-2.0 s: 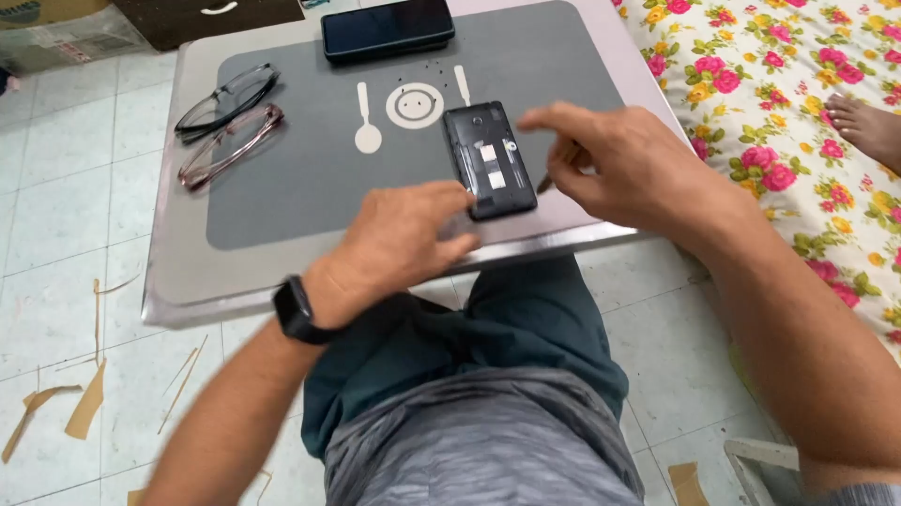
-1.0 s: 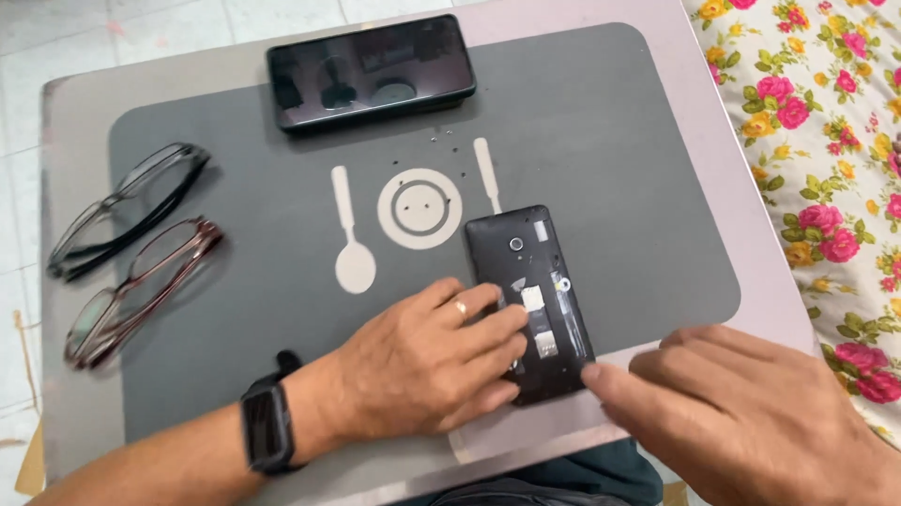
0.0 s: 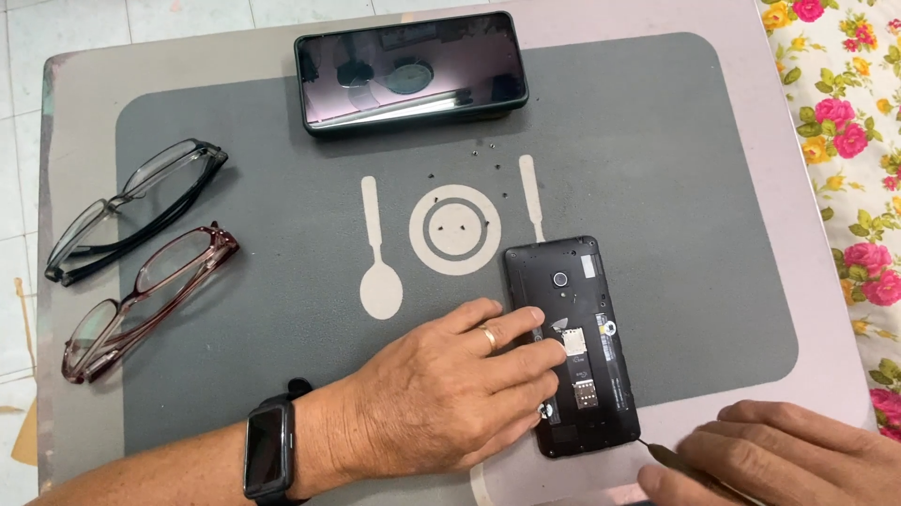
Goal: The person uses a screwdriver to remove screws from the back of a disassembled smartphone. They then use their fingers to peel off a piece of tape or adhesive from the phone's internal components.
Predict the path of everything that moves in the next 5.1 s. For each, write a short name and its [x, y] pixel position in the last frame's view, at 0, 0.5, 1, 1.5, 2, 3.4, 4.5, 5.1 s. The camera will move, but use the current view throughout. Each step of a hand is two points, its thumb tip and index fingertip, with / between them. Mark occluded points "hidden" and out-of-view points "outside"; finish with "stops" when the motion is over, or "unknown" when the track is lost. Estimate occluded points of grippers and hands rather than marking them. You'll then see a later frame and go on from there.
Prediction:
brass precision screwdriver: [690, 471] [691, 475] [690, 473] [696, 478] [694, 477] hidden [663, 458] hidden
left hand: [545, 409]/[541, 385] [542, 410]/[544, 384] [541, 410]/[546, 384] [541, 411]/[550, 381] [542, 412]/[551, 383] [554, 442]/[555, 388] [555, 452]/[569, 393] [559, 464]/[554, 403]
right hand: [671, 481]/[630, 465] [689, 485]/[640, 460] [666, 479]/[657, 464] [674, 483]/[657, 461] [688, 477]/[654, 457] [704, 480]/[674, 450] [728, 482]/[676, 443] [734, 498]/[677, 455]

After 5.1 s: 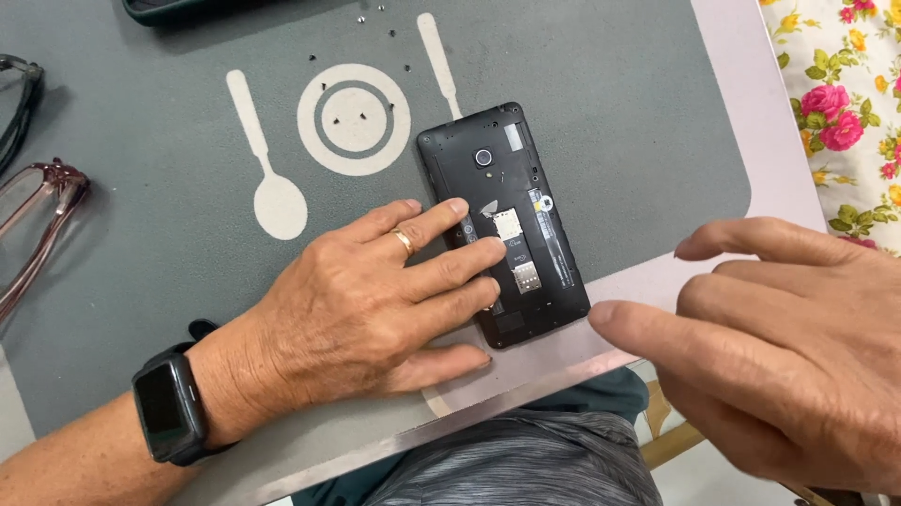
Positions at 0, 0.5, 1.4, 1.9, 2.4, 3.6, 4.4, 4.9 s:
left hand: [497, 352]/[482, 290] [493, 348]/[482, 288] [493, 338]/[485, 285] [490, 337]/[485, 286] [491, 335]/[483, 285] [491, 334]/[484, 287] [484, 335]/[476, 284] [472, 332]/[470, 284]
right hand: [666, 341]/[602, 309] [648, 328]/[582, 312] [649, 319]/[581, 326] [639, 352]/[604, 320] [624, 331]/[605, 312] [650, 322]/[596, 325] outside outside

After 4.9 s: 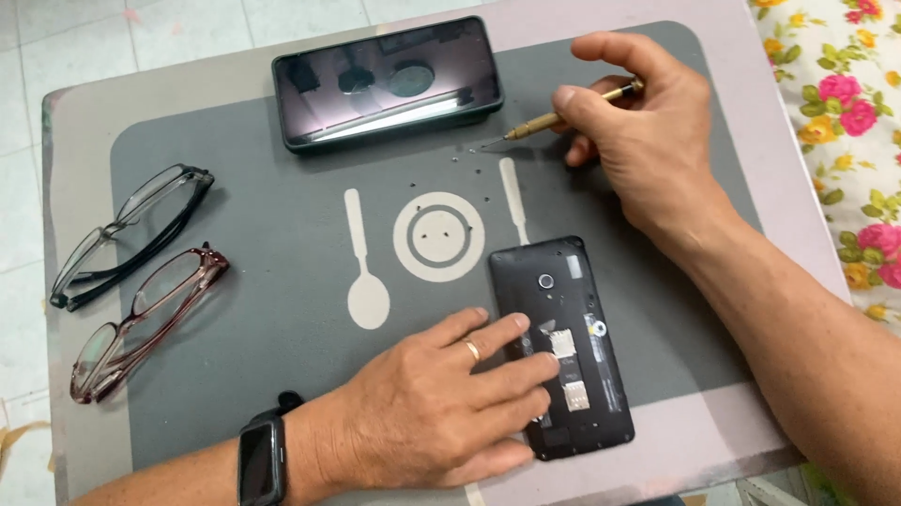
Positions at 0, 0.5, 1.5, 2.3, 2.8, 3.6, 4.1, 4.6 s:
brass precision screwdriver: [560, 115] [551, 124] [690, 222] [689, 228] [695, 215] [659, 244] [659, 241] [652, 237]
right hand: [560, 94]/[570, 51] [549, 101]/[558, 63] [696, 221]/[722, 161] [693, 225]/[722, 166] [703, 202]/[737, 150] [650, 224]/[631, 211] [645, 218]/[631, 208] [644, 220]/[626, 204]

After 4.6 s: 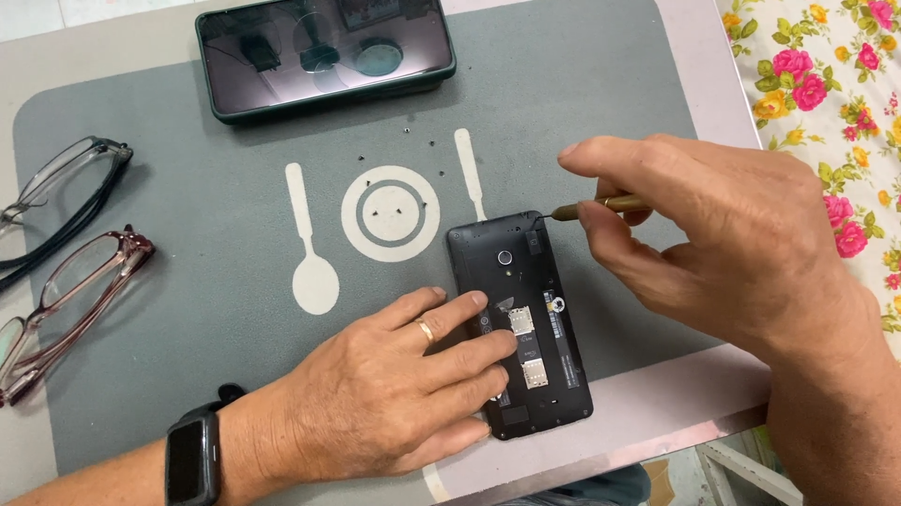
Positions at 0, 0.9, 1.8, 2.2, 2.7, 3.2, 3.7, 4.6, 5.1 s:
brass precision screwdriver: [605, 207] [582, 185] [588, 182] [548, 219] [552, 216] [555, 214] [559, 211] [577, 200] [553, 216]
right hand: [598, 189]/[577, 171] [581, 177]/[511, 141] [545, 181]/[522, 123] [553, 141]/[528, 142] [594, 221]/[482, 186] [550, 164]/[529, 146] [561, 143]/[554, 148] [609, 188]/[560, 155] [598, 187]/[540, 167]

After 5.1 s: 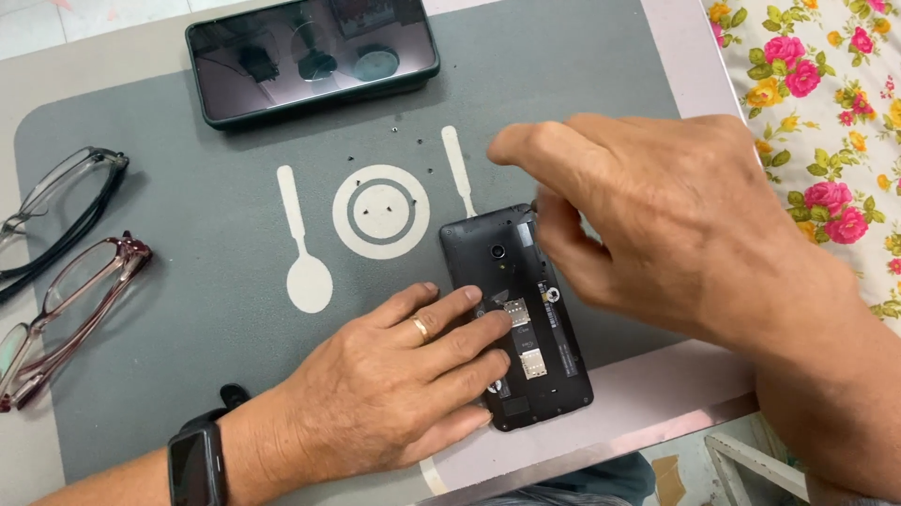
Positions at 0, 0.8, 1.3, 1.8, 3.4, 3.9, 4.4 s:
brass precision screwdriver: [535, 205] [545, 194] [550, 187] [567, 171] hidden hidden [545, 175]
left hand: [491, 411]/[497, 360] [541, 420]/[567, 370] [553, 424]/[556, 347] [558, 418]/[555, 338] [456, 330]/[483, 305] [453, 330]/[483, 303] [462, 334]/[488, 302]
right hand: [578, 175]/[519, 157] [568, 166]/[479, 115] [542, 139]/[515, 98] [580, 170]/[505, 119] unknown

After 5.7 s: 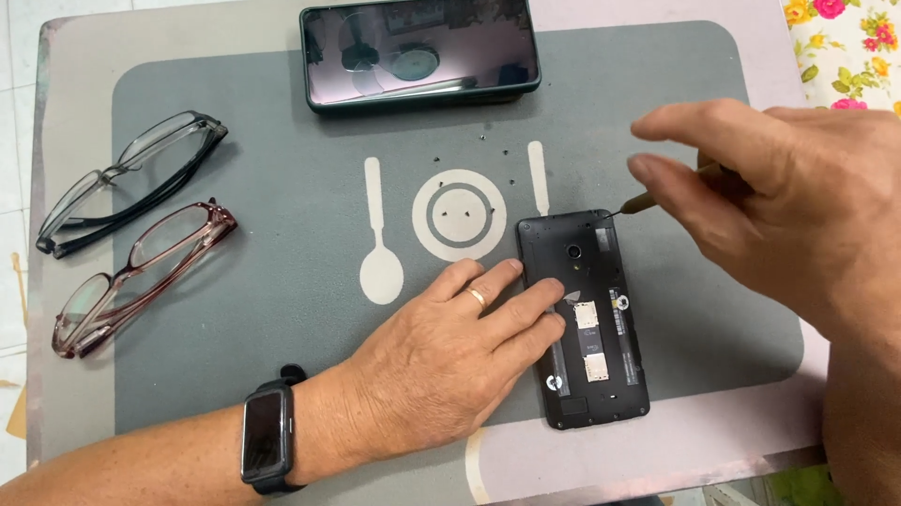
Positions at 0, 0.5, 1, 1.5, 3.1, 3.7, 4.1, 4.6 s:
brass precision screwdriver: [662, 193] [659, 193] [690, 173] [665, 191] hidden [633, 194] [643, 206] [655, 197]
right hand: [639, 152]/[651, 127] [660, 158]/[643, 130] [641, 210]/[684, 65] [686, 180]/[646, 134] unknown

